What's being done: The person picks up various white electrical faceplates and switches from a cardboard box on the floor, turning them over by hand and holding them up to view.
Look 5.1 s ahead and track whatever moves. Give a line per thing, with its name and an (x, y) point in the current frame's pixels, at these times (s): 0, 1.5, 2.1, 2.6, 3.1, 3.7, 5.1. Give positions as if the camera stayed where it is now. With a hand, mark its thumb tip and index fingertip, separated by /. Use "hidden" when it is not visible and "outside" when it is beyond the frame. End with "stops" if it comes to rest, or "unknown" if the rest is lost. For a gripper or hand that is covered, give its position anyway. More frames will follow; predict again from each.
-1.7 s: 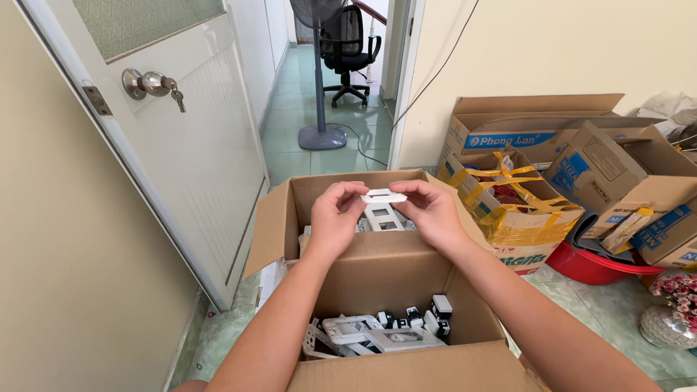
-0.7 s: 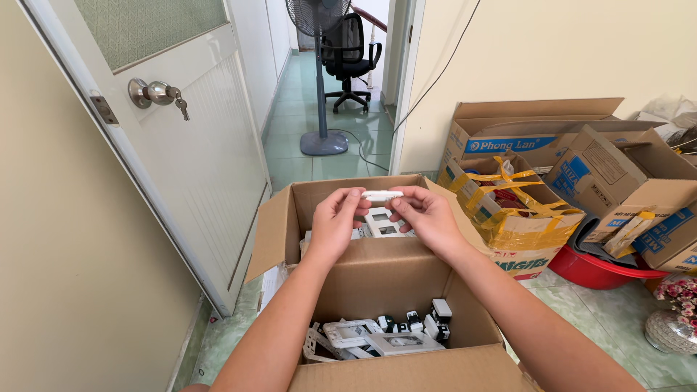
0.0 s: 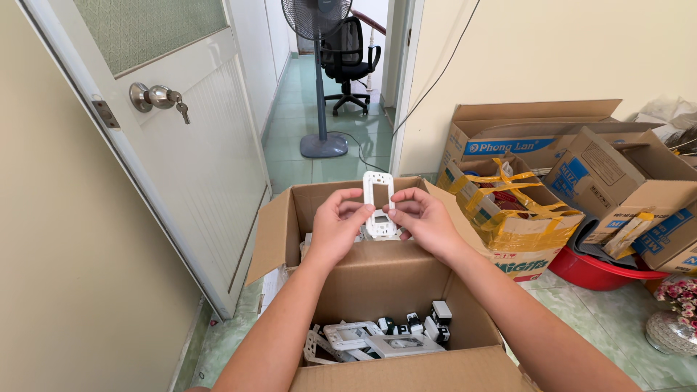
white plastic switch frame: (379, 198) (378, 216) (384, 201) (380, 203) (381, 213) (380, 201) (390, 208)
left hand: (371, 208)/(362, 194) (375, 217)/(380, 202) (360, 195)/(370, 197) (369, 207)/(360, 194) (363, 217)/(372, 208) (367, 210)/(366, 199) (393, 226)/(387, 202)
right hand: (389, 214)/(390, 201) (376, 235)/(380, 218) (408, 195)/(392, 198) (390, 212)/(396, 190) (391, 216)/(390, 206) (399, 207)/(392, 195) (388, 221)/(389, 197)

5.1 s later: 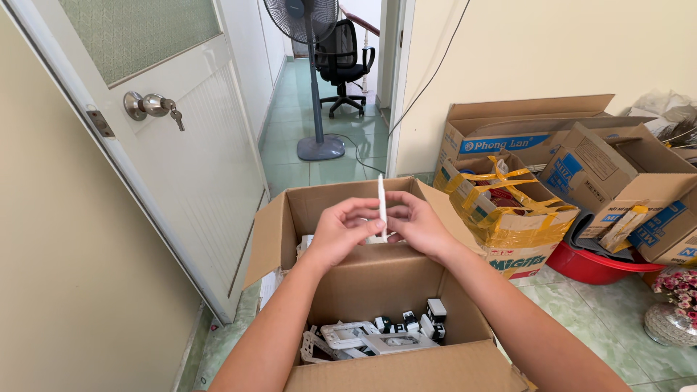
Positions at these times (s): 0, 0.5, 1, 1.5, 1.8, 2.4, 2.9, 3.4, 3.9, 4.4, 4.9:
left hand: (385, 226)/(379, 202) (361, 215)/(357, 200) (362, 216)/(358, 203) (358, 206)/(364, 197) (361, 211)/(357, 194) (363, 214)/(365, 203) (361, 207)/(359, 198) (360, 207)/(359, 200) (387, 234)/(382, 207) (367, 215)/(359, 202) (371, 221)/(370, 209)
right hand: (380, 221)/(382, 197) (386, 209)/(383, 192) (382, 211)/(382, 196) (398, 195)/(387, 195) (384, 212)/(384, 198) (384, 212)/(386, 201) (393, 206)/(384, 194) (391, 203)/(382, 196) (381, 222)/(379, 204) (385, 211)/(383, 197) (372, 228)/(375, 205)

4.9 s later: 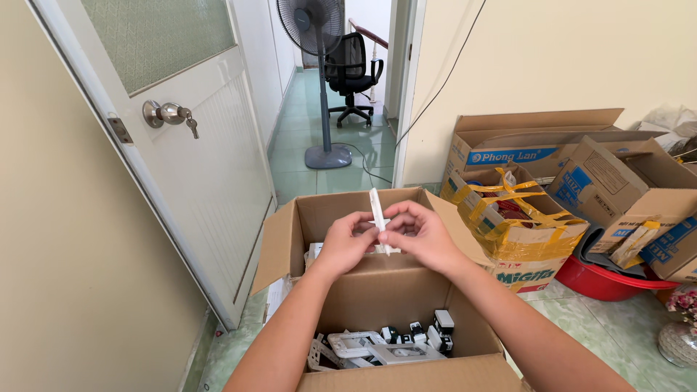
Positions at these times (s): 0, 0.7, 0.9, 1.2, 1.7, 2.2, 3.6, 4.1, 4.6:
white plastic switch frame: (379, 220) (383, 218) (383, 217) (385, 215) (382, 214) (382, 210) (383, 223) (381, 246) hidden
left hand: (380, 230)/(379, 218) (372, 218)/(369, 210) (372, 220)/(363, 205) (369, 227)/(372, 213) (366, 221)/(363, 204) (357, 204)/(369, 216) (381, 229)/(380, 218) (334, 199)/(334, 208) (357, 211)/(348, 209)
right hand: (381, 237)/(385, 215) (396, 219)/(390, 209) (395, 221)/(396, 207) (395, 223)/(396, 212) (395, 220)/(399, 209) (399, 216)/(393, 210) (380, 239)/(390, 221) (389, 238)/(382, 240) (388, 239)/(380, 227)

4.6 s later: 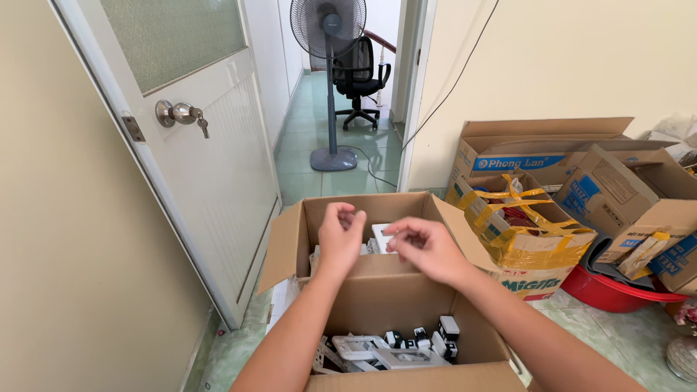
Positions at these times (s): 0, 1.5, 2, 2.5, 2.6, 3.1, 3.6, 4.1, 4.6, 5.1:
small black and white switch module: (449, 328) (379, 218) (389, 218) (384, 216) (385, 217) (389, 217) (388, 218) (386, 223) (388, 223) (389, 218)
left hand: (362, 215)/(353, 212) (365, 227)/(368, 209) (383, 215)/(380, 209) (384, 219)/(379, 211) (385, 221)/(379, 211) (385, 216)/(383, 213) (388, 227)/(380, 210) (387, 217)/(386, 220) (389, 223)/(381, 213) (390, 218)/(386, 215)
right hand: (393, 243)/(385, 231) (379, 229)/(375, 223) (384, 231)/(385, 214) (392, 228)/(388, 213) (395, 215)/(385, 214) (386, 231)/(387, 212) (391, 218)/(387, 215) (385, 232)/(385, 214) (390, 217)/(385, 222) (388, 231)/(391, 211)

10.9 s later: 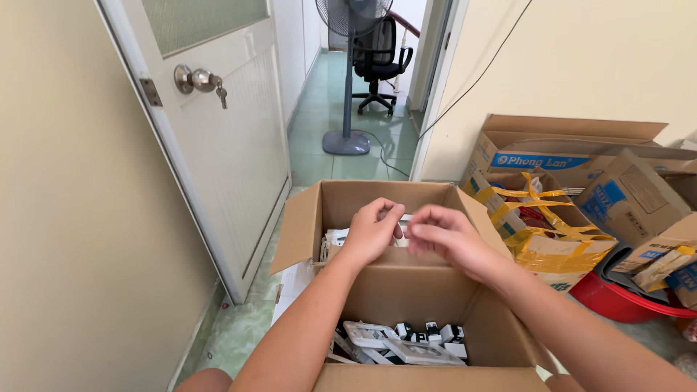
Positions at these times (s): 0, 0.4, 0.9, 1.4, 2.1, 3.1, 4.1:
white plastic switch frame: (370, 334) (365, 339) (401, 315) (405, 199) (412, 209) (412, 207) (414, 214)
left hand: (400, 208)/(404, 216) (400, 220)/(401, 224) (399, 219)/(401, 224) (403, 220)/(404, 214) (392, 213)/(400, 202) (388, 198)/(398, 204) (421, 228)/(410, 206)
right hand: (413, 229)/(405, 225) (389, 357)/(334, 326) (385, 313)/(388, 293) (413, 196)/(416, 188) (421, 216)/(421, 205) (424, 213)/(421, 203) (418, 226)/(423, 203)

